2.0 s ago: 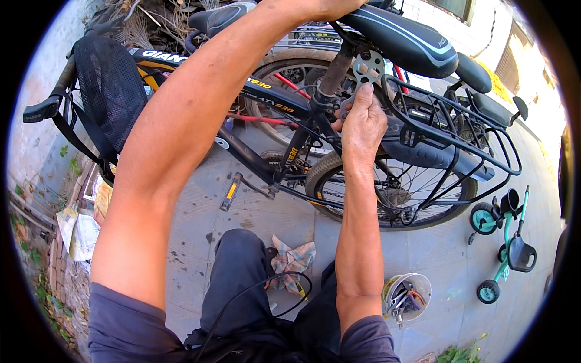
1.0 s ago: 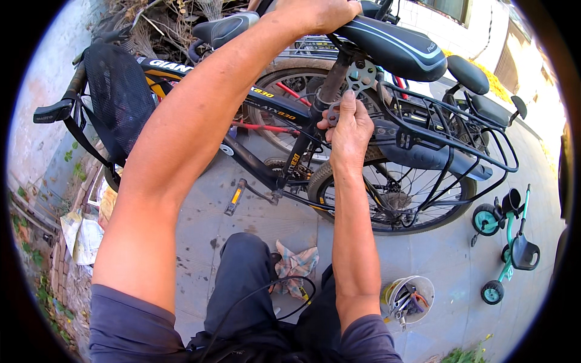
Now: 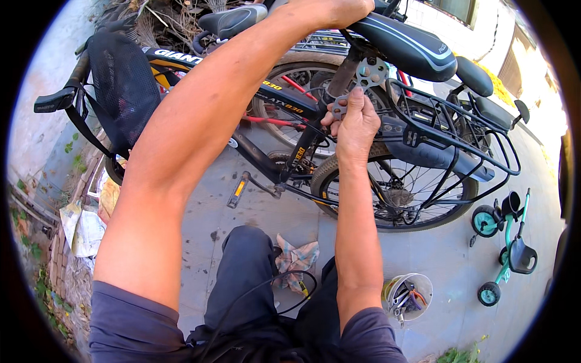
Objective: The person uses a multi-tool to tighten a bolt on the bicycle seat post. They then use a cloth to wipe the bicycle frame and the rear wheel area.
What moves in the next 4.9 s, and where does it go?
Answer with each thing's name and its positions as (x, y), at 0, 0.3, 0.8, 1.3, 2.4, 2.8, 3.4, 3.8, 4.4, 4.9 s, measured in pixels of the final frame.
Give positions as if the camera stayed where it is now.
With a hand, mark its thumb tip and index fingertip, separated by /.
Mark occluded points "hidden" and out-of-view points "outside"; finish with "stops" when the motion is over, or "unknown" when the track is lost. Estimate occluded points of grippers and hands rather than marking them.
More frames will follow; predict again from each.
flat metal multi-hole wrench: (358, 90) (359, 96) (366, 109) (365, 97) (358, 93) (355, 89) (356, 87) (357, 87) (353, 88) (347, 86)
left hand: (369, 6)/(339, 8) (368, 1)/(336, 6) outside/(332, 2) outside/(334, 4) (363, 0)/(332, 6) unknown
right hand: (358, 87)/(340, 101) (362, 95)/(343, 108) (376, 107)/(346, 103) (359, 104)/(365, 108) (350, 95)/(361, 98) (353, 93)/(354, 93) (362, 86)/(356, 91) (363, 87)/(356, 94) (360, 90)/(350, 101) (357, 86)/(343, 108)

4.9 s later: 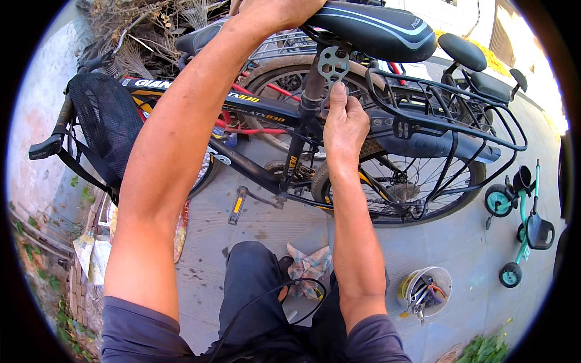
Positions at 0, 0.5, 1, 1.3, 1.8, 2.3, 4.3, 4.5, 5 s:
flat metal multi-hole wrench: (330, 85) (326, 85) (327, 83) (326, 83) (328, 85) (321, 81) (330, 89) (310, 105) (339, 199)
left hand: outside/(298, 3) outside/(299, 4) outside/(299, 3) outside/(301, 3) outside/(308, 3) outside/(313, 3) outside/(296, 6) outside/(298, 3) (302, 166)/(296, 153)
right hand: (338, 83)/(330, 109) (332, 84)/(319, 113) (332, 81)/(316, 113) (331, 82)/(313, 109) (335, 83)/(314, 104) (326, 85)/(319, 103) (335, 104)/(338, 105) (321, 122)/(327, 128) (346, 198)/(342, 212)

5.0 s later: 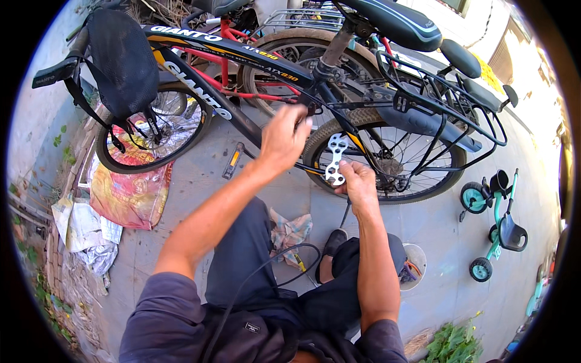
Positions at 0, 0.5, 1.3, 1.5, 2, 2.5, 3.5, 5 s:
flat metal multi-hole wrench: (336, 160) (301, 165) (292, 153) (294, 152) (302, 147) (307, 133) (311, 132) (302, 140)
left hand: (309, 122)/(304, 111) (292, 156)/(306, 161) (287, 148)/(305, 155) (289, 151)/(303, 158) (296, 138)/(309, 152) (308, 138)/(316, 148) (311, 140)/(319, 150) (340, 40)/(344, 57)
right hand: (343, 160)/(337, 172) (308, 170)/(306, 182) (293, 158)/(288, 172) (287, 161)/(284, 172) (294, 155)/(290, 167) (303, 149)/(300, 157) (302, 150)/(299, 159) (298, 151)/(298, 162)

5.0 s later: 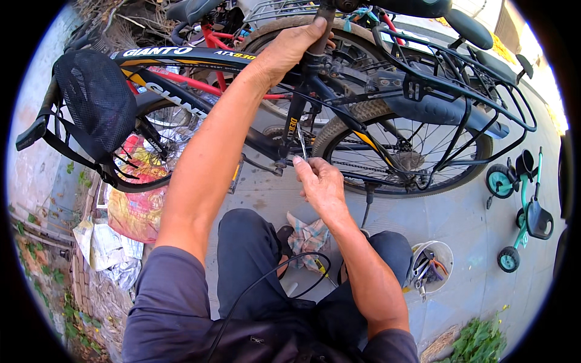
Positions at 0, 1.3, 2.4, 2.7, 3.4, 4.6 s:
flat metal multi-hole wrench: (302, 145) (291, 149) (287, 159) (285, 158) (285, 157) (292, 170)
left hand: (322, 20)/(335, 41) (340, 51)/(354, 52) (353, 68)/(347, 68) (357, 71)/(350, 67) (371, 52)/(356, 71) (306, 53)/(306, 39)
right hand: (298, 160)/(302, 169) (287, 161)/(292, 170) (281, 170)/(292, 176) (281, 172)/(292, 178) (281, 173)/(292, 180) (287, 183)/(299, 191)

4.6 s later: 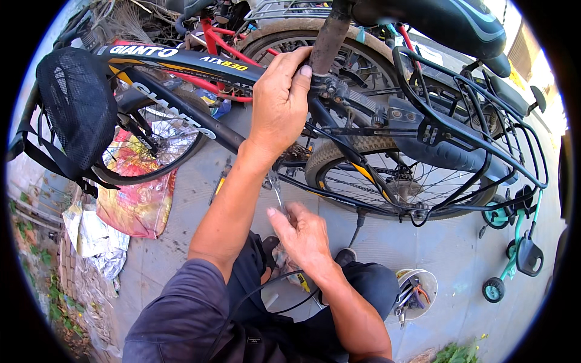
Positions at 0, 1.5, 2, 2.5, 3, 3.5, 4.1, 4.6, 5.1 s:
flat metal multi-hole wrench: (278, 196) (279, 200) (275, 201) (278, 194) (282, 192) (282, 194) (282, 201) (317, 196) (311, 198)
left hand: (307, 67)/(309, 49) (328, 96)/(315, 50) (334, 96)/(315, 50) (327, 97)/(312, 51) (318, 96)/(310, 50) (312, 93)/(309, 50) (303, 92)/(305, 50) (290, 85)/(293, 45) (308, 92)/(301, 51)
right hand: (271, 212)/(284, 218) (273, 215)/(284, 217) (268, 215)/(280, 217) (271, 213)/(284, 222) (275, 213)/(287, 222) (275, 214)/(288, 222) (275, 222)/(291, 224) (304, 221)/(328, 223) (310, 216)/(327, 218)

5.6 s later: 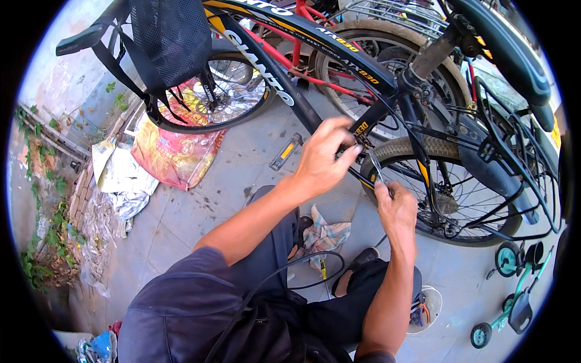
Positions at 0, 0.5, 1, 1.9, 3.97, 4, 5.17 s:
flat metal multi-hole wrench: (378, 169) (343, 182) (337, 167) (324, 158) hidden hidden hidden
plaid cloth rag: (324, 236) (324, 236) (324, 236) (324, 236) (324, 236) (324, 236) (403, 214)
left hand: (354, 150)/(351, 139) (341, 176)/(345, 182) (336, 164)/(346, 171) (322, 149)/(338, 157) (364, 136)/(365, 144) (363, 136)/(365, 144) (379, 145)/(375, 140)
right hand: (380, 184)/(383, 190) (354, 181)/(361, 188) (333, 183)/(343, 176) (320, 182)/(332, 172) (373, 236)/(376, 230) (361, 237)/(365, 231) (413, 223)/(418, 225)

